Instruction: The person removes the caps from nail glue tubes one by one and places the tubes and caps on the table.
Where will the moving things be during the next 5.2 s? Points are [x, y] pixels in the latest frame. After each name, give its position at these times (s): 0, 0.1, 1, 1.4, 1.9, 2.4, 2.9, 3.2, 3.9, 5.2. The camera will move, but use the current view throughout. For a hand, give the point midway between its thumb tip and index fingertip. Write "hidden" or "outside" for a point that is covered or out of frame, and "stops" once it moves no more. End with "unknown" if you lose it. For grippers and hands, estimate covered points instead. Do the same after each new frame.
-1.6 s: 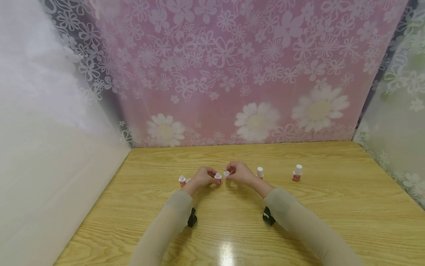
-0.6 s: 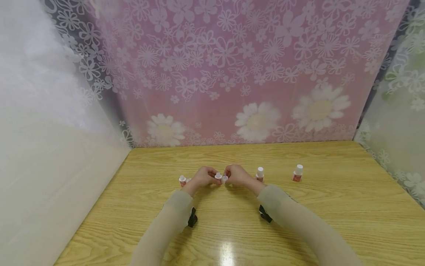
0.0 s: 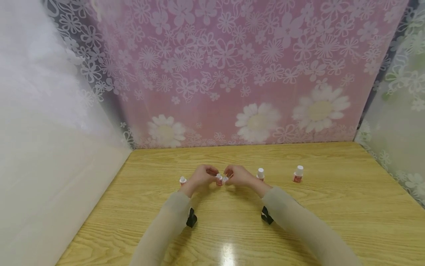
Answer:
left hand: [224, 175] [223, 171] [235, 164] [249, 165] [262, 169] [264, 173] [266, 177] stops
right hand: [229, 178] [229, 177] [241, 168] [251, 166] [266, 168] [270, 170] [267, 171] [264, 171] stops

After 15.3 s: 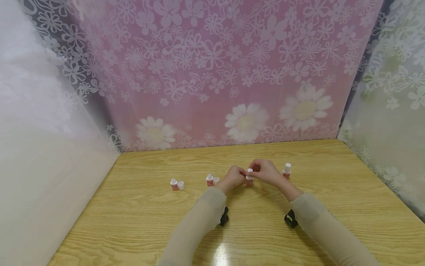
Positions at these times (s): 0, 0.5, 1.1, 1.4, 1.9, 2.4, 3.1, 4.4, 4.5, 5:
white nail glue brush cap: [250, 171] [250, 172] [250, 172] [250, 171] [250, 172] [250, 171] [250, 171] [253, 163] stops
right hand: [252, 172] [252, 171] [253, 173] [252, 172] [253, 171] [252, 172] [252, 172] [256, 162] stops

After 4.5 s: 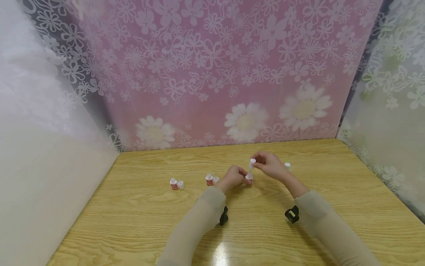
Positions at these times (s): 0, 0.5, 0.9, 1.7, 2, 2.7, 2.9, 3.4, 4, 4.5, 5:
white nail glue brush cap: [252, 163] [253, 162] [253, 162] [256, 160] [258, 160] stops
right hand: [256, 162] [256, 161] [256, 162] [259, 156] [261, 156] [264, 154] [264, 155] [264, 157] stops

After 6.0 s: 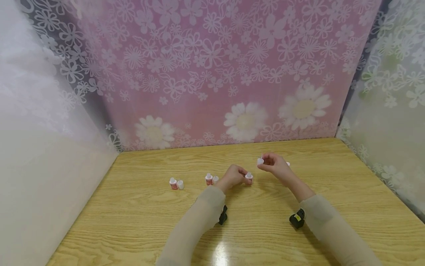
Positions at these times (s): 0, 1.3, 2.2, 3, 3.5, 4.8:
white nail glue brush cap: [260, 162] [256, 178] [255, 180] stops
left hand: [255, 179] [254, 179] [254, 179] [254, 170] [259, 165] [280, 160]
right hand: [263, 162] [261, 179] [260, 181] [261, 174] [268, 170] [294, 164]

